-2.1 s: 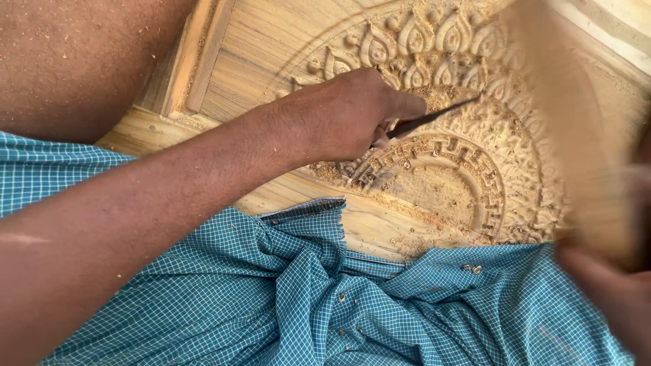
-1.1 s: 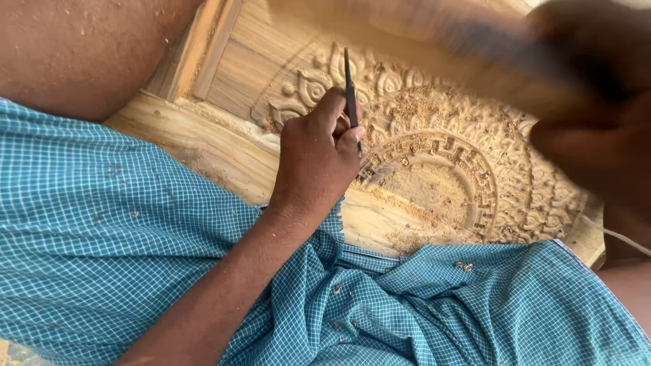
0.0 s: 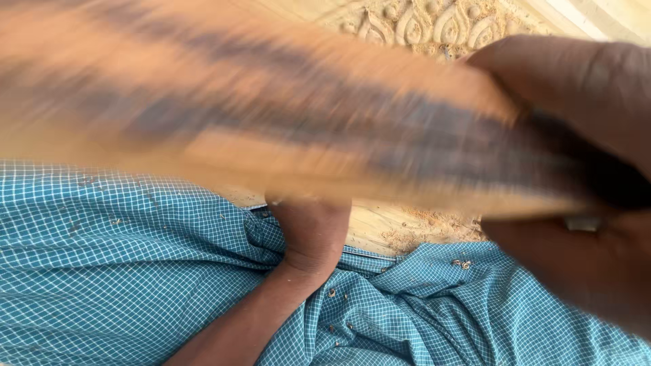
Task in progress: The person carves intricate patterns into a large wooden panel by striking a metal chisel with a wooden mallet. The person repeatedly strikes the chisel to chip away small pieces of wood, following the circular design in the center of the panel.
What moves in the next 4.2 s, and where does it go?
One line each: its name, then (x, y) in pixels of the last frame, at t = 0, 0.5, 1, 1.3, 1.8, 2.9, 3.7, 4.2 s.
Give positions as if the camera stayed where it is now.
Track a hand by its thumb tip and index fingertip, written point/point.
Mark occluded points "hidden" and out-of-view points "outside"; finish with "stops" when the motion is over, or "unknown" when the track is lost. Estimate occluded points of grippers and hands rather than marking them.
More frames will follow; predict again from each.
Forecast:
thin dark metal chisel: (305, 150) (315, 144) (325, 138) (328, 124) (342, 113) (439, 142) (377, 78) (359, 84)
wooden block mallet: (295, 122) (350, 151) (386, 101) (417, 83) (474, 73) (617, 194) (524, 75) (490, 66)
left hand: (339, 162)/(327, 166) (343, 161)/(334, 156) (346, 139)/(338, 138) (343, 137)/(331, 126) (363, 128)/(350, 111) (395, 140)/(407, 147) (357, 120)/(374, 68) (364, 119)/(361, 97)
right hand: (461, 188)/(447, 77) (440, 165)/(405, 85) (490, 118)/(456, 54) (491, 118)/(470, 64) (501, 139)/(503, 102) (568, 245)/(574, 238) (523, 144)/(534, 115) (505, 126)/(510, 87)

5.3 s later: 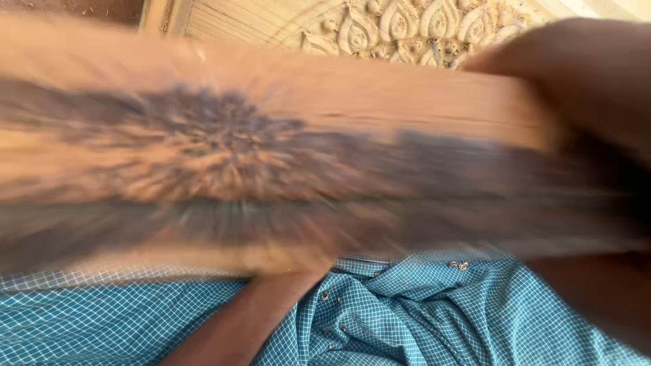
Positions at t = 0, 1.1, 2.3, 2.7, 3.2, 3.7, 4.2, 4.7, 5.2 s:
thin dark metal chisel: hidden (344, 79) (420, 121) (436, 73) (403, 74) (373, 81) (336, 164) (336, 139) (336, 115)
wooden block mallet: (285, 163) (621, 56) (563, 146) (580, 131) (611, 103) outside (539, 98) (392, 123) (423, 65)
left hand: (351, 162)/(342, 174) (363, 114)/(354, 87) (394, 135)/(398, 135) (390, 113)/(418, 92) (378, 124)/(389, 79) (371, 124)/(371, 88) (371, 150)/(354, 159) (377, 200)/(374, 192) (355, 124)/(341, 122)
right hand: (482, 137)/(455, 73) (503, 117)/(499, 79) (562, 240)/(580, 223) (562, 214)/(586, 190) (544, 140)/(564, 104) (544, 122)/(564, 79) (541, 125)/(562, 80) (540, 131)/(562, 83) (535, 123)/(559, 72)

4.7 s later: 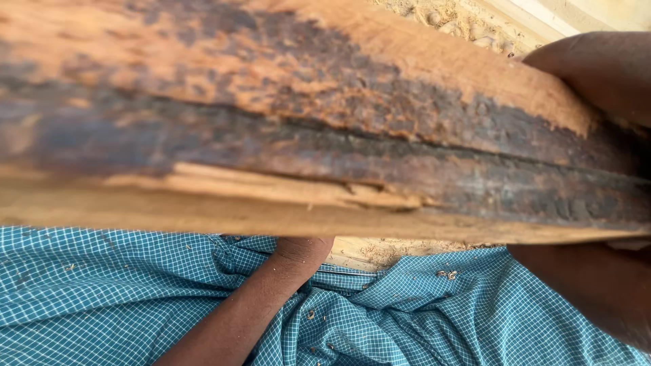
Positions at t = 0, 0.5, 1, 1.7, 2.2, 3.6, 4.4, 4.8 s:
thin dark metal chisel: (266, 149) (264, 126) (258, 102) (292, 77) (275, 176) outside (161, 327) (171, 315)
wooden block mallet: (295, 127) (337, 58) (376, 40) (508, 25) (556, 103) (426, 282) (397, 245) (376, 230)
left hand: (334, 200)/(331, 194) (284, 132)/(270, 132) (286, 116)/(268, 111) (305, 118)/(290, 102) (293, 217)/(276, 180) outside (191, 313)/(196, 297) (191, 305)/(199, 294)
right hand: (435, 111)/(438, 63) (429, 105)/(434, 53) (416, 103)/(419, 51) (440, 152)/(446, 101) (526, 280)/(518, 217) outside outside/(402, 326) outside/(389, 349)

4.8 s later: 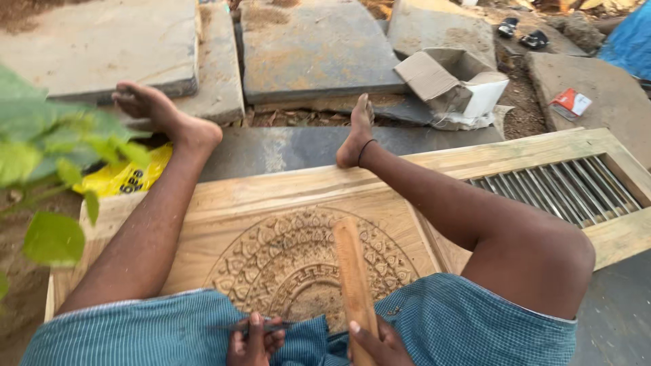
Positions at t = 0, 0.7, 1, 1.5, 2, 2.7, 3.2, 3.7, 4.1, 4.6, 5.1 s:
thin dark metal chisel: (250, 327) (233, 322) (224, 322) (222, 321) (222, 312) (233, 321) (226, 309) (229, 240) (254, 236) (274, 243) (271, 227)
wooden block mallet: (355, 290) (307, 324) (299, 330) (299, 330) (299, 330) (299, 330) (328, 301) (422, 238) (408, 242) (412, 214) (365, 191)
left hand: (258, 316)/(261, 320) (245, 309)/(241, 310) (237, 309)/(237, 311) (234, 312)/(233, 313) (233, 301)/(233, 304) (246, 308)/(243, 309) (244, 300)/(236, 298) (246, 245)/(237, 239) (256, 244)/(258, 234) (260, 251)/(278, 237) (261, 245)/(268, 228)
right hand: (357, 326)/(356, 321) (330, 335)/(326, 329) (358, 255)/(351, 236) (354, 202)/(335, 195) (336, 202)/(315, 197) (352, 210)/(342, 196) (349, 336)/(350, 304) (379, 296)/(377, 273) (361, 296)/(363, 278) (343, 267)/(351, 249) (363, 227)/(378, 216)

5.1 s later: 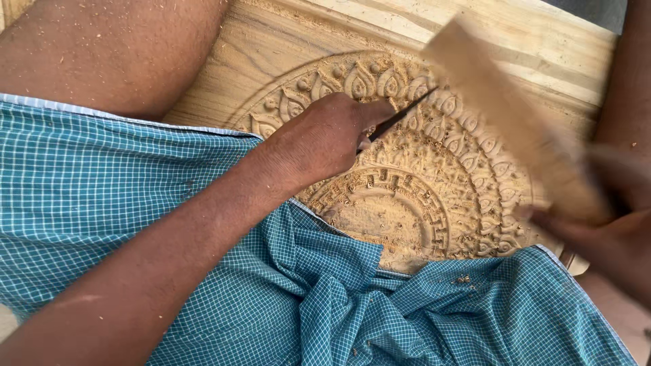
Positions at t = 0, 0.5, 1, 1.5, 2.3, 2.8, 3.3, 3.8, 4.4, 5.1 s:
thin dark metal chisel: (395, 119) (386, 104) (371, 98) (348, 94) (330, 135) (344, 121) (364, 102) (387, 78) hidden hidden
wooden block mallet: (519, 122) (480, 86) (451, 72) (474, 53) (369, 92) (395, 71) (505, 76) (603, 61) (445, 153) (550, 258)
left hand: (361, 141)/(386, 116) (354, 136)/(374, 106) (351, 128)/(361, 104) (350, 127)/(346, 104) (346, 142)/(335, 129) (353, 137)/(349, 121) (366, 138)/(363, 121) (371, 133)/(368, 121) outside/(527, 23) outside
right hand: (526, 206)/(551, 197) (506, 167)/(548, 129) (494, 131)/(541, 74) (473, 128)/(504, 55) (446, 191)/(491, 91) (466, 131)/(495, 64) (479, 137)/(511, 57) (539, 138)/(570, 89) (530, 228)/(546, 176) (623, 262)/(595, 257)

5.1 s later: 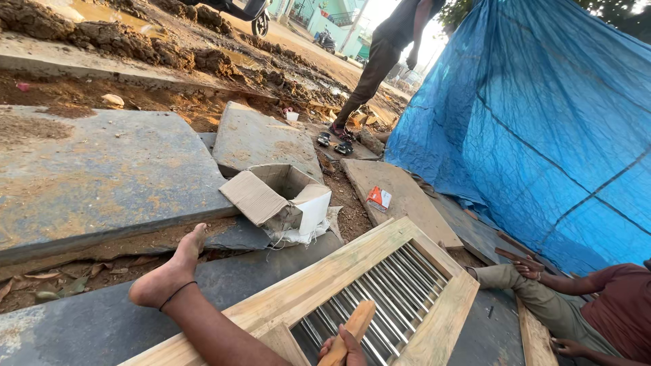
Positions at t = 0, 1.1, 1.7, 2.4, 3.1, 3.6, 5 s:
wooden block mallet: (348, 333) (322, 327) (326, 333) (324, 337) (323, 336) (352, 299) (325, 353)
left hand: (128, 277)/(170, 245) (139, 275)/(190, 251) (140, 275)/(187, 250) (140, 275)/(188, 250) (139, 279)/(183, 247) (69, 360)/(73, 355) outside
right hand: (341, 322)/(335, 329) (317, 320)/(309, 328) (334, 318)/(321, 327) (334, 315)/(325, 322) (333, 313)/(324, 323) (356, 292)/(344, 297) outside/(303, 343)

